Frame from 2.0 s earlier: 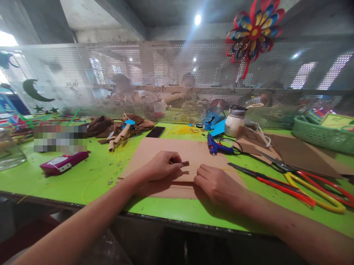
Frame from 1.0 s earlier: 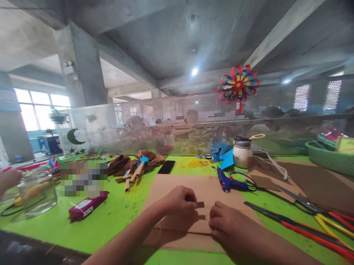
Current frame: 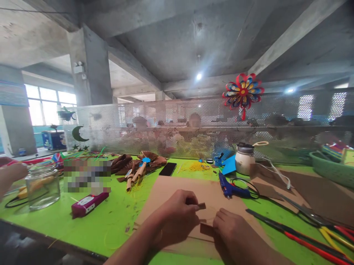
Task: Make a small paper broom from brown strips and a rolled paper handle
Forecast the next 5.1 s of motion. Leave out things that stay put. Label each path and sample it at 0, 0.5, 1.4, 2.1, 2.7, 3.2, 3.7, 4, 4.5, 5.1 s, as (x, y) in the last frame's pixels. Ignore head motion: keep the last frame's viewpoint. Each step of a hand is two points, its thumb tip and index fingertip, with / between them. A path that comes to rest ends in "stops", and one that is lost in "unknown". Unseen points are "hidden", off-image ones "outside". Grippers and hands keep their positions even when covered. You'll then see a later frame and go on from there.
bundle of dark brown paper strips: (200, 206) (204, 218) (207, 225) (207, 226) hidden hidden hidden hidden hidden hidden
tan paper handle: (210, 227) (214, 230) (215, 233) (216, 232) stops
left hand: (197, 210)/(198, 210) (200, 220)/(202, 222) (204, 225)/(203, 230) (206, 226)/(204, 232) (203, 230)/(202, 233) (202, 228)/(201, 232) (204, 230)/(201, 233) (204, 229)/(201, 234) (203, 228)/(202, 231) (206, 231)/(206, 239)
right hand: (220, 231)/(218, 237) (221, 240)/(223, 246) (223, 240)/(226, 248) (222, 237)/(226, 246) (222, 230)/(225, 237) (218, 223)/(223, 234) (215, 226)/(216, 233) (215, 222)/(218, 232) (214, 221)/(217, 228) (216, 224)/(217, 230)

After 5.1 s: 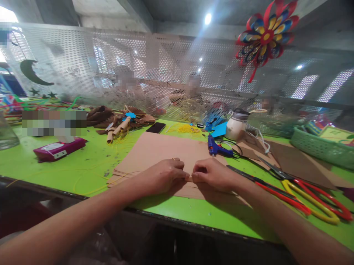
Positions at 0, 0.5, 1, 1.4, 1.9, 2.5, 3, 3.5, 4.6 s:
tan paper handle: (194, 179) (196, 179) (195, 179) (196, 180) (196, 180) (201, 179) stops
left hand: (184, 180)/(184, 185) (185, 179)/(187, 184) (186, 180)/(188, 184) (185, 180)/(187, 184) (187, 180)/(186, 185) (186, 177)/(189, 180) stops
right hand: (194, 175)/(194, 179) (198, 180)/(194, 183) (196, 181)/(196, 184) (201, 182)/(200, 185) (200, 180)/(202, 184) (218, 181)/(224, 187) (217, 172)/(209, 167) (221, 174)/(224, 179) (219, 184)/(215, 181)

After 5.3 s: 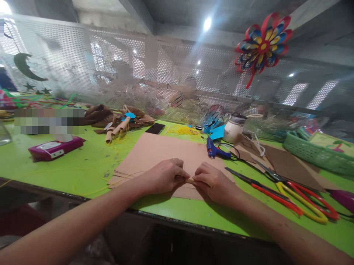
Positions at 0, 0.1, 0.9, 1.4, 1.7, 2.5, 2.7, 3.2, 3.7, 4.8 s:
left hand: (187, 180)/(190, 182) (187, 181)/(190, 182) (190, 179)/(190, 181) (189, 177)/(188, 181) (192, 182)/(184, 182) (190, 179)/(182, 182) (190, 179)/(182, 182) (190, 176)/(183, 180) (189, 176)/(182, 181) (190, 175)/(186, 176)
right hand: (194, 180)/(196, 186) (194, 180)/(196, 187) (199, 183)/(197, 186) (199, 182)/(201, 188) (200, 179)/(202, 188) (202, 179)/(202, 182) (202, 177)/(200, 180) (201, 177)/(197, 182) (202, 175)/(196, 177) (198, 179)/(202, 183)

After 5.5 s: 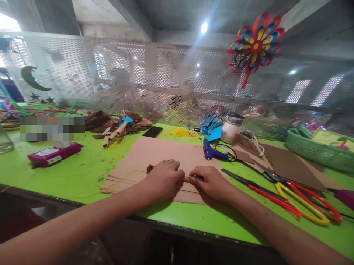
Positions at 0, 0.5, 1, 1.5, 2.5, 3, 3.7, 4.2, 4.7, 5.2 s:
tan paper handle: (191, 180) (195, 179) (200, 179) (204, 180) (202, 180) (199, 181) (200, 180) (198, 181) (198, 181) (193, 182)
left hand: (184, 178)/(179, 182) (187, 177)/(180, 181) (188, 177)/(180, 181) (189, 177)/(180, 183) (185, 178)/(179, 184) (182, 180)/(178, 186) (183, 176)/(181, 181) (176, 176)/(187, 166) (176, 177)/(182, 166) (175, 179)/(180, 170)
right hand: (191, 178)/(190, 181) (197, 179)/(201, 183) (216, 181)/(215, 181) (233, 186)/(231, 184) (214, 179)/(211, 180) (212, 177)/(210, 180) (211, 179)/(211, 180) (212, 179)/(212, 182) (213, 178)/(212, 184) (203, 183)/(203, 183)

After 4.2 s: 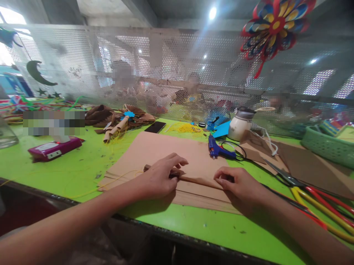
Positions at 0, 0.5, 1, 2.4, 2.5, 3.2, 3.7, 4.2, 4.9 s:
bundle of dark brown paper strips: (148, 169) (146, 169) (146, 172) (147, 174) (147, 173) (146, 175) (148, 174) (147, 175) (142, 180)
tan paper handle: (201, 182) (201, 181) (195, 183) (194, 182) (194, 182) (193, 181) (195, 182) (197, 183) (198, 183)
left hand: (177, 176)/(188, 166) (177, 177)/(183, 165) (175, 179)/(181, 169) (183, 182)/(181, 177) (183, 182)/(183, 175) (184, 180)/(183, 184) (186, 180)/(184, 181) (185, 180)/(185, 179) (186, 179)/(188, 181)
right hand: (217, 180)/(216, 183) (218, 179)/(217, 185) (207, 185)/(206, 184) (194, 182)/(195, 183) (194, 182)/(196, 184) (196, 178)/(194, 181) (193, 179)/(193, 183) (206, 181)/(211, 186) (205, 180)/(212, 183)

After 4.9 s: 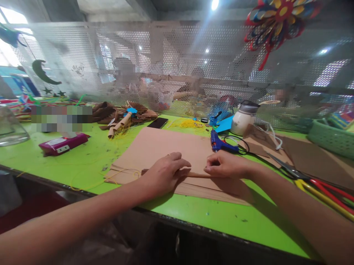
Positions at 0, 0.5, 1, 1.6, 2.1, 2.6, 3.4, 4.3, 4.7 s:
bundle of dark brown paper strips: (145, 172) (145, 171) (147, 168) (148, 166) (148, 168) (148, 166) (150, 166) (150, 164) (151, 162)
right hand: (207, 172)/(214, 175) (206, 172)/(208, 173) (208, 177)/(205, 179) (212, 176)/(214, 178) (215, 176)/(216, 179) (215, 170)/(214, 172) (213, 170)/(214, 163) (215, 178)/(217, 185) (216, 176)/(218, 181)

